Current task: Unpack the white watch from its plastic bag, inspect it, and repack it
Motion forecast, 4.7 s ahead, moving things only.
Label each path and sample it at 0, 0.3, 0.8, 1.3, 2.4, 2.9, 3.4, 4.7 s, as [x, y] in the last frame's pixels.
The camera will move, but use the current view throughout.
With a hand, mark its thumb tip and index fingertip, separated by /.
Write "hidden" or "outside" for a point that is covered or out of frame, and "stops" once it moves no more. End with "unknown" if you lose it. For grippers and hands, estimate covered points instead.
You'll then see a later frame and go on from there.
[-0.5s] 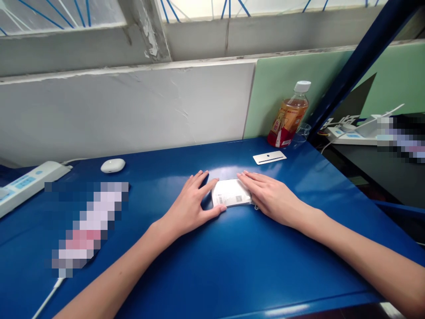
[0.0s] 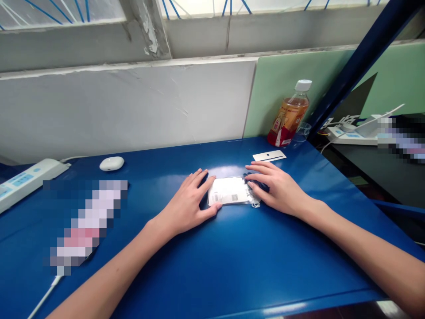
white wristwatch: hidden hidden hidden hidden [250, 188] [247, 186] [259, 163] [269, 159]
clear plastic bag with white label: [230, 191] [228, 192] [227, 192] [227, 192] [229, 191] [228, 189] [229, 182] [228, 193]
right hand: [252, 185]/[244, 181] [251, 187]/[243, 186] [249, 194]/[240, 185] [246, 193]/[240, 188] [255, 198]/[254, 187] [249, 193]/[246, 185] [262, 165]/[259, 160] [273, 157]/[268, 160]

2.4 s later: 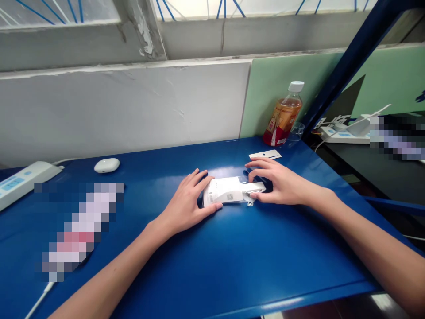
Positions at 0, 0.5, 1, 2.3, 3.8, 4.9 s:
white wristwatch: [247, 187] [244, 185] [255, 162] [265, 159] [225, 156] [227, 156]
clear plastic bag with white label: [226, 191] [225, 189] [226, 182] [225, 192] [219, 184] [219, 184]
left hand: [221, 205]/[214, 178] [220, 201]/[215, 176] [219, 196]/[214, 177] [223, 209]/[216, 172] [238, 173]/[249, 187] [235, 174]/[248, 186]
right hand: [252, 197]/[251, 186] [246, 192]/[242, 185] [258, 164]/[255, 159] [268, 156]/[264, 160] [221, 141]/[204, 144] [222, 138]/[200, 148]

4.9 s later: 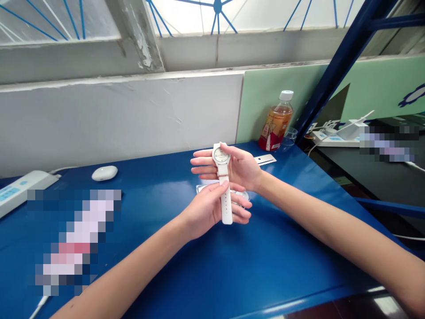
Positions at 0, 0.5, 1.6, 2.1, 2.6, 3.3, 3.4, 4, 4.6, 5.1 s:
white wristwatch: [222, 163] [223, 163] [223, 161] [222, 157] [225, 157] [223, 163] [223, 163] [229, 171] [228, 168] [228, 163]
left hand: [231, 180]/[244, 191] [232, 180]/[243, 193] [230, 181]/[245, 194] [227, 174]/[233, 184] [233, 174]/[242, 192] [238, 184]/[243, 194] [237, 183]/[242, 189] [240, 194]/[246, 201] [240, 192]/[245, 199] [230, 186]/[236, 192]
right hand: [217, 146]/[196, 156] [213, 153]/[195, 160] [217, 144]/[196, 159] [221, 139]/[204, 151] [214, 151]/[199, 152] [211, 171]/[194, 163] [210, 172]/[194, 167] [216, 171]/[203, 164] [221, 156]/[203, 166] [233, 144]/[209, 152]

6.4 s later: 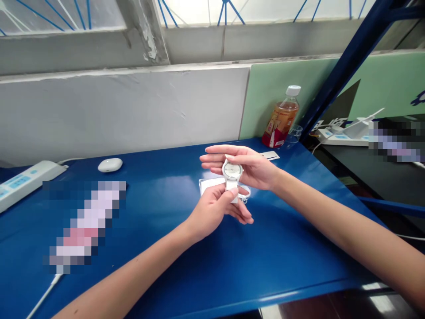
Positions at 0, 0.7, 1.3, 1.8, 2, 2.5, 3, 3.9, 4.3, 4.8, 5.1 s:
white wristwatch: [232, 174] [232, 175] [214, 158] [240, 187] [241, 178] [249, 177] [243, 184] [242, 184] [240, 183] hidden hidden
clear plastic bag with white label: [221, 189] [221, 189] [221, 189] [229, 193] [230, 191] [227, 188] [230, 189] stops
left hand: [244, 188]/[249, 196] [242, 186]/[247, 194] [224, 171]/[228, 174] [234, 193]/[236, 181] [234, 200]/[233, 172] [224, 197]/[225, 177] [224, 199]/[227, 181] stops
right hand: [225, 160]/[208, 151] [244, 125]/[208, 157] [246, 120]/[231, 132] [246, 187]/[239, 184] [252, 176]/[246, 174] [258, 173]/[256, 173] [248, 182]/[246, 178] [246, 187]/[243, 182] [250, 182]/[244, 179] [255, 191]/[237, 180] [244, 191]/[242, 185]

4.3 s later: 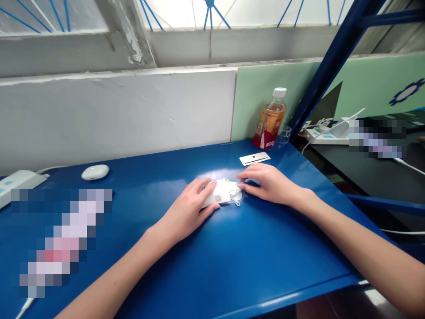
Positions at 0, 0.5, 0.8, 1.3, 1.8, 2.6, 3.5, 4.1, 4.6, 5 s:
left hand: [216, 204]/[219, 184] [217, 202]/[220, 185] [218, 203]/[220, 186] [219, 204]/[221, 187] [219, 204]/[221, 186] [224, 212]/[220, 185] [227, 213]/[220, 185] [227, 213]/[220, 185] [224, 213]/[220, 186] [223, 212]/[222, 187]
right hand: [241, 185]/[236, 182] [246, 193]/[228, 183] [235, 194]/[234, 188] [236, 191]/[231, 188] [242, 184]/[235, 188] [236, 187]/[226, 176] [233, 203]/[227, 194] [235, 201]/[225, 195] [233, 216]/[222, 194] [232, 219]/[222, 198]

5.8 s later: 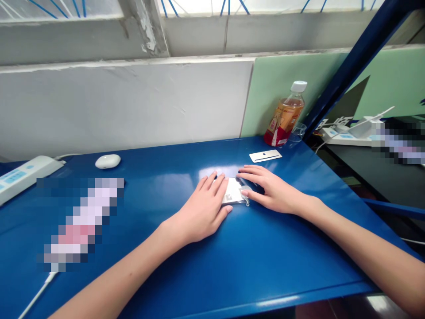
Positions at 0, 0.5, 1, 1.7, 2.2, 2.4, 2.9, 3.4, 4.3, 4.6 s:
white wristwatch: hidden hidden hidden hidden [247, 179] [244, 184] [236, 191] [233, 189] stops
clear plastic bag with white label: [231, 191] [231, 191] [231, 189] [236, 186] [244, 183] [243, 191] [239, 198] [235, 195] stops
left hand: [233, 207]/[229, 181] [231, 204]/[229, 181] [229, 201]/[228, 181] [228, 199]/[232, 174] [220, 190]/[224, 162] [235, 209]/[235, 169] [231, 216]/[231, 178] [233, 220]/[229, 175] [231, 218]/[225, 174] [232, 219]/[223, 174]
right hand: [243, 193]/[236, 177] [242, 197]/[235, 177] [244, 193]/[235, 174] [255, 177]/[246, 177] [257, 164]/[254, 166] [250, 170]/[247, 170] [243, 194]/[236, 179] [246, 215]/[235, 174] [246, 218]/[235, 172] [245, 217]/[237, 171]

